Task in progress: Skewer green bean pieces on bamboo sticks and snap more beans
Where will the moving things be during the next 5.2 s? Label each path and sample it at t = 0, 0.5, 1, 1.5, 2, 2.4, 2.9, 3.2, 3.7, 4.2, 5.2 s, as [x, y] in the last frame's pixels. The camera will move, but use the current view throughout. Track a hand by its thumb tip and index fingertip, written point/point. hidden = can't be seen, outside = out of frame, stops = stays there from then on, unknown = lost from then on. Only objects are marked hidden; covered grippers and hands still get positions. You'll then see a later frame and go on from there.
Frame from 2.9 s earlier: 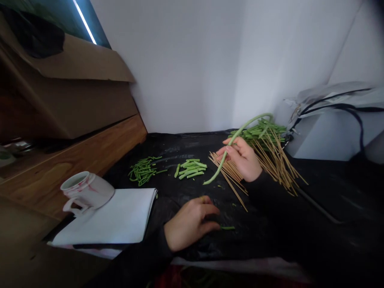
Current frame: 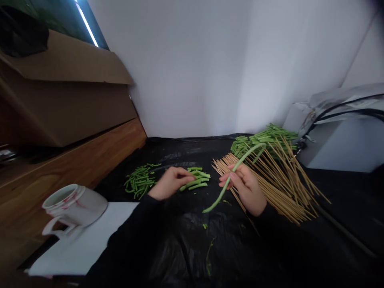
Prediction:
long green bean: [244, 157] [242, 160] [244, 164] [246, 165] [246, 174] [246, 190] [245, 186] [247, 185] [247, 179] [248, 193] [255, 181]
left hand: [193, 180]/[195, 181] [223, 207]/[222, 210] [210, 184]/[209, 185] [211, 187]/[213, 189] [205, 179]/[204, 182] [200, 174]/[201, 177] [203, 176]/[206, 183] [213, 199]/[213, 207] [207, 182]/[206, 187] [202, 176]/[201, 183] [190, 171]/[187, 175]
right hand: [231, 172]/[229, 170] [230, 173]/[228, 171] [231, 170]/[232, 170] [233, 169]/[234, 170] [225, 178]/[229, 179] [218, 189]/[220, 189] [217, 193]/[217, 194] [218, 193]/[218, 193] [225, 180]/[227, 183] [216, 190]/[218, 191] [225, 187]/[229, 191]

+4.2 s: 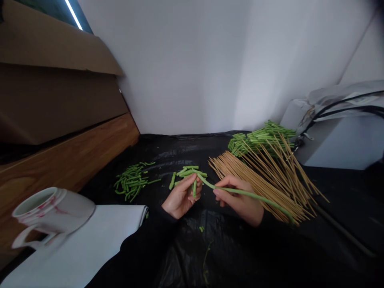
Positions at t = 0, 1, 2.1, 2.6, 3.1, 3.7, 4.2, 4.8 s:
long green bean: [247, 194] [255, 182] [244, 187] [239, 195] [235, 179] [230, 182] [231, 181] [226, 190]
handful of snapped bean pieces: hidden [178, 181] [191, 192] [189, 192] [197, 196] [200, 196] [196, 192] [192, 194]
left hand: [198, 176]/[197, 183] [186, 170]/[182, 175] [207, 186]/[205, 190] [197, 177]/[199, 184] [210, 203]/[216, 203] [213, 201]/[211, 205] [209, 185]/[204, 191] [198, 176]/[199, 183]
right hand: [214, 191]/[216, 192] [224, 188]/[228, 192] [220, 187]/[220, 186] [208, 203]/[208, 202] [225, 180]/[227, 183] [223, 183]/[222, 187] [221, 184]/[221, 181] [212, 197]/[215, 194]

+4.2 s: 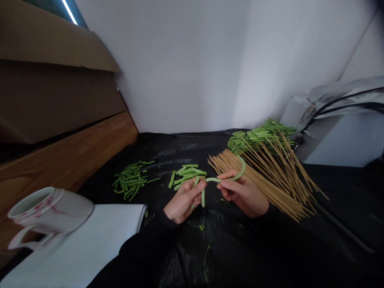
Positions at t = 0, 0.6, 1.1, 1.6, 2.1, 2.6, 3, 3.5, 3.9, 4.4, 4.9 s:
long green bean: [231, 179] [226, 189] [219, 191] [219, 193] [223, 182] [226, 182] [227, 184] [226, 189] [209, 213] [213, 196] [216, 193]
handful of snapped bean pieces: [196, 190] [192, 193] [195, 204] [196, 207] [197, 199] [199, 200] [199, 199] [199, 199] [188, 189] [197, 202] [197, 197]
left hand: [209, 184]/[204, 189] [197, 175]/[199, 182] [213, 196]/[209, 202] [215, 203]/[212, 212] [209, 182]/[207, 192] [208, 179]/[207, 190] [206, 178]/[206, 189] [205, 178]/[204, 188] [191, 168]/[191, 176] [211, 184]/[207, 196] [215, 198]/[208, 194]
right hand: [221, 182]/[220, 179] [212, 195]/[214, 192] [217, 186]/[218, 187] [215, 190]/[216, 192] [218, 185]/[219, 182] [215, 186]/[217, 183] [213, 187]/[216, 185] [214, 190]/[211, 189] [203, 216]/[200, 219] [206, 201]/[208, 200] [208, 197]/[209, 197]

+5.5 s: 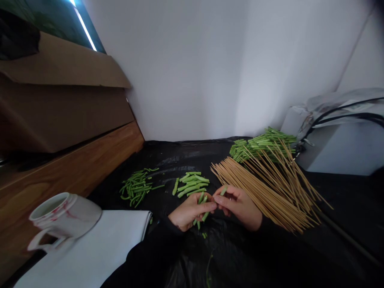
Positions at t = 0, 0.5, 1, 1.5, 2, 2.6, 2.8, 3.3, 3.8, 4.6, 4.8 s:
long green bean: [218, 200] [220, 199] [221, 197] [225, 193] [229, 190] [208, 194] hidden hidden hidden hidden hidden
handful of snapped bean pieces: [200, 205] [201, 206] [204, 204] [205, 204] [205, 204] [200, 210] [198, 204] [186, 194] [185, 192] [194, 194] [198, 193]
left hand: [218, 204]/[213, 208] [221, 206]/[216, 208] [221, 209]/[213, 211] [220, 206]/[215, 211] [218, 203]/[217, 208] [214, 195]/[216, 198] [202, 183]/[202, 192] [183, 174]/[186, 176] [182, 176]/[187, 175] [189, 177]/[193, 175] [185, 175]/[194, 176]
right hand: [214, 197]/[214, 200] [212, 200]/[216, 202] [210, 200]/[216, 203] [216, 196]/[218, 201] [220, 192]/[223, 200] [210, 204]/[214, 218] [210, 201]/[213, 216] [209, 199]/[211, 219] stops

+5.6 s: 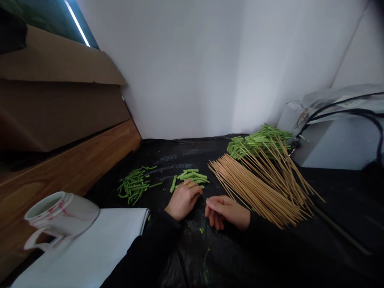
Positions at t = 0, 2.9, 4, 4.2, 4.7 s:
left hand: [201, 193]/[206, 197] outside outside outside outside
right hand: [206, 199]/[207, 216] outside outside outside outside

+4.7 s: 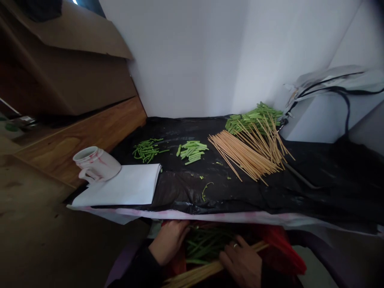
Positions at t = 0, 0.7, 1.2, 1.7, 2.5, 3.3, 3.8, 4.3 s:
bundle of bamboo skewers: [213, 267] [249, 199] [254, 176] [249, 157] hidden hidden hidden hidden
bunch of long green beans: hidden hidden hidden hidden hidden [209, 238] [210, 241] [224, 223]
left hand: [189, 228]/[192, 229] [188, 229]/[194, 227] [189, 229]/[194, 226] [191, 231]/[195, 231] [189, 241]/[197, 235] [182, 240]/[185, 245] [180, 239]/[182, 240] [191, 248]/[194, 233]
right hand: [224, 256]/[224, 260] [244, 202]/[239, 207] [242, 171]/[244, 178] [256, 152]/[253, 148] [228, 244]/[226, 248] [218, 229]/[212, 219] [225, 249]/[224, 252] [255, 229]/[254, 243]

